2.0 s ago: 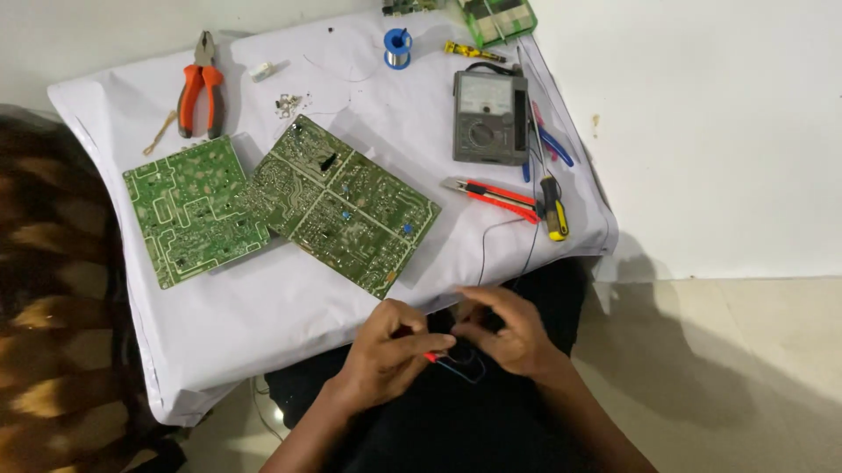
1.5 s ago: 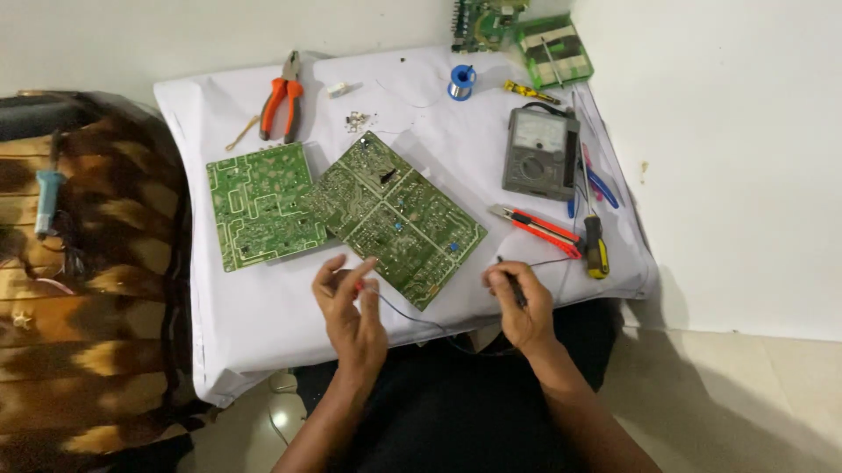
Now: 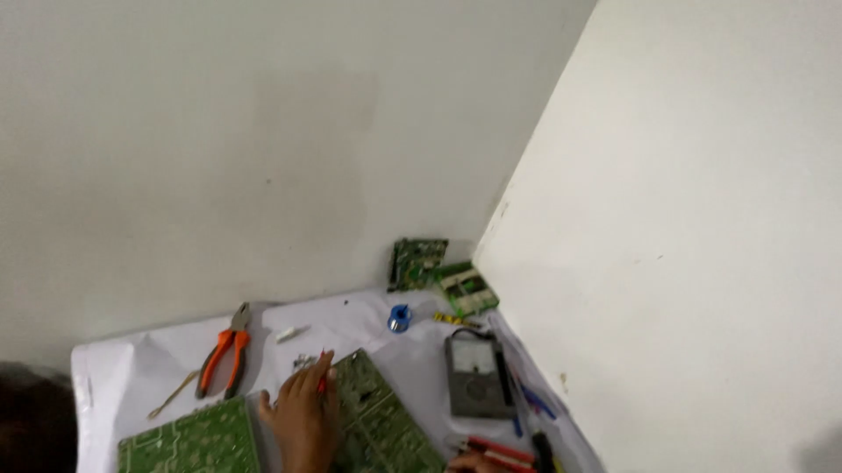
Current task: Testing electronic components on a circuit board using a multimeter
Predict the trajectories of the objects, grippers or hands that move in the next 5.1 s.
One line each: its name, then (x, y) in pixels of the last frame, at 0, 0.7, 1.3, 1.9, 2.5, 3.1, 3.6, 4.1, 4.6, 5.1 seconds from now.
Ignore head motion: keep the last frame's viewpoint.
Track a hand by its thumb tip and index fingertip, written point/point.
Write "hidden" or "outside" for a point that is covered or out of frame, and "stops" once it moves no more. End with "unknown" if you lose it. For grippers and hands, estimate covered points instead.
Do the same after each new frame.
red multimeter probe: (322, 381) (320, 388) (328, 380) (346, 396) (360, 406) (374, 444) (376, 446) (378, 445) (378, 445) (369, 426)
black multimeter probe: hidden outside (460, 471) outside (463, 464) outside outside outside outside (442, 467)
left hand: (331, 376)/(331, 354) (331, 381)/(333, 358) (342, 377)/(341, 357) (361, 395)/(360, 385) (375, 406)/(373, 396) (391, 449)/(394, 438) (389, 449)/(401, 440) (389, 449)/(402, 440) (390, 449)/(403, 440) (384, 426)/(389, 413)
right hand: (467, 433)/(461, 438) (452, 472)/(454, 464) (449, 463)/(447, 455) outside/(443, 466) (450, 457)/(445, 442) outside/(429, 454) outside/(426, 452) outside/(424, 451) outside/(423, 451) (437, 469)/(433, 449)

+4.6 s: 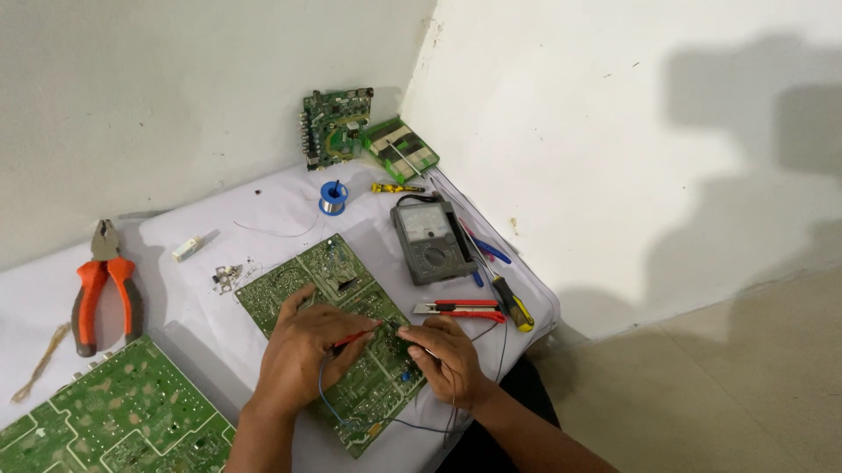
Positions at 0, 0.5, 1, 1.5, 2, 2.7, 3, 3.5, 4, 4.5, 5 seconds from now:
red multimeter probe: (353, 338) (336, 322) (305, 301) (342, 324) (343, 329) stops
black multimeter probe: (422, 348) (426, 337) (438, 334) (425, 341) (417, 343) stops
left hand: (368, 337)/(381, 325) (354, 316)/(356, 302) (324, 296)/(322, 286) (359, 323)/(363, 312) (363, 328)/(362, 320) stops
right hand: (412, 348)/(403, 329) (421, 340)/(413, 323) (437, 336)/(428, 327) (421, 345)/(414, 334) (408, 347)/(400, 332) stops

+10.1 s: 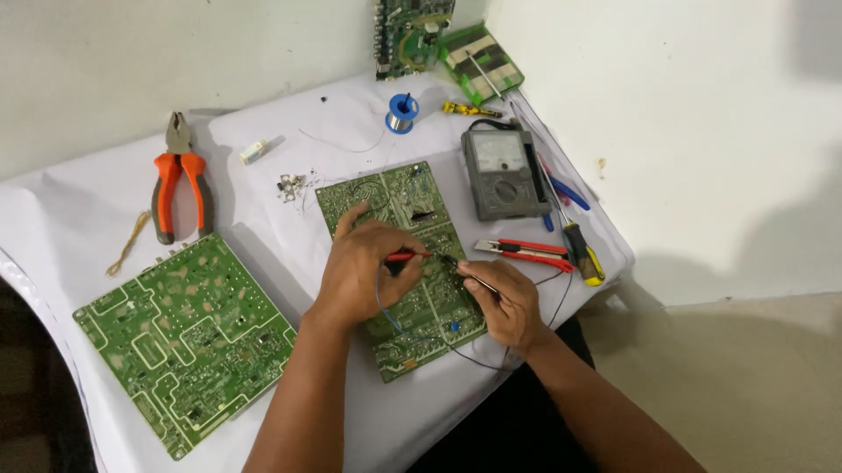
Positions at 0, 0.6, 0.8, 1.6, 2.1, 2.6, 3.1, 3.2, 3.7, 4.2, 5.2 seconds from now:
black multimeter probe: (478, 279) (487, 271) (489, 265) (488, 268) (489, 273) (493, 272) (494, 290) stops
right hand: (467, 279)/(458, 265) (486, 271)/(478, 256) (490, 266)/(482, 252) (485, 268)/(478, 255) (487, 270)/(479, 261) (491, 270)/(485, 262) (479, 281)/(472, 273) (475, 284)/(469, 277) (476, 287)/(471, 282) (472, 290)/(465, 283) (472, 289)/(463, 282)

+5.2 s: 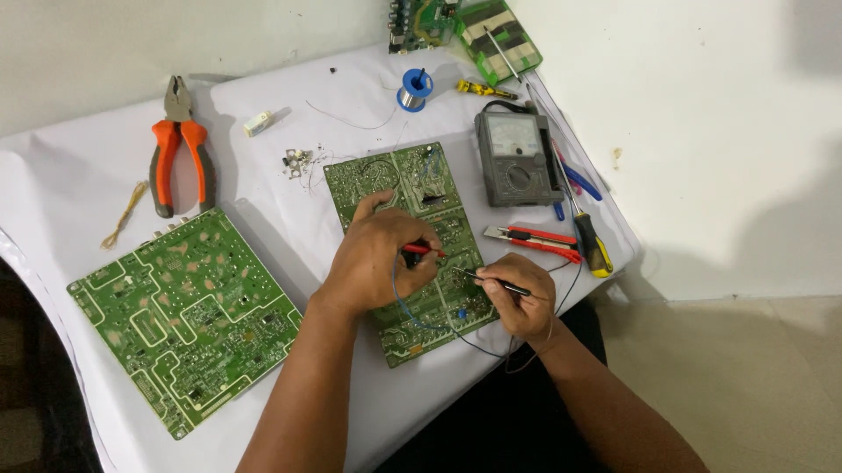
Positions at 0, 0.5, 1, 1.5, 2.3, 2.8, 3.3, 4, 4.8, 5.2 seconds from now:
red multimeter probe: (420, 250) (420, 251) (422, 250) (423, 250) (422, 250) (429, 258) (429, 256) (436, 265) stops
black multimeter probe: (504, 285) (509, 280) (512, 274) (510, 277) (511, 276) (518, 266) (518, 266) (530, 264) stops
left hand: (439, 255)/(434, 249) (437, 257)/(434, 249) (438, 257)/(438, 250) (440, 257)/(438, 250) (438, 258)/(438, 251) (444, 264)/(447, 257) (445, 265)/(445, 256) (451, 275)/(451, 266) stops
right hand: (486, 279)/(476, 272) (491, 274)/(485, 266) (499, 272)/(491, 268) (496, 274)/(487, 271) (494, 273)/(487, 272) (505, 263)/(496, 259) (505, 261)/(497, 258) (518, 259)/(509, 260) stops

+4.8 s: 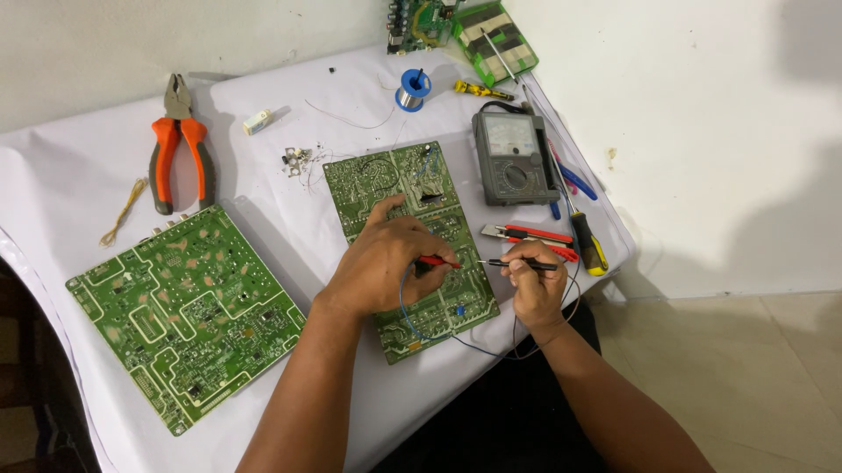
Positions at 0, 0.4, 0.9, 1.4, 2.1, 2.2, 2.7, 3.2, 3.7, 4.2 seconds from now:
dark green circuit board with white cross lines: (412, 251) (412, 251) (412, 251) (409, 246) (392, 219) (392, 220) (398, 235) (379, 198) (450, 146) (420, 125)
red multimeter probe: (435, 261) (433, 260) (423, 260) (417, 248) (395, 215) (379, 204) (342, 183) (283, 155) hidden hidden
black multimeter probe: (526, 264) (526, 263) (520, 269) (497, 297) (493, 280) (496, 274) (505, 242) (482, 200) (544, 208) (515, 191)
left hand: (451, 270)/(452, 262) (447, 270)/(448, 261) (444, 271)/(438, 261) (438, 260)/(434, 249) (413, 213)/(413, 207) (394, 200)/(397, 191) (346, 179)/(346, 165) (282, 150)/(292, 135) (341, 201)/(351, 167) (380, 165)/(374, 144)
right hand: (514, 259)/(505, 260) (513, 258)/(506, 259) (503, 263)/(498, 262) (463, 343)/(467, 279) (444, 302)/(472, 250) (449, 295)/(475, 247) (468, 252)/(478, 230) (454, 191)/(457, 186) (525, 198)/(535, 186) (492, 190)/(506, 173)

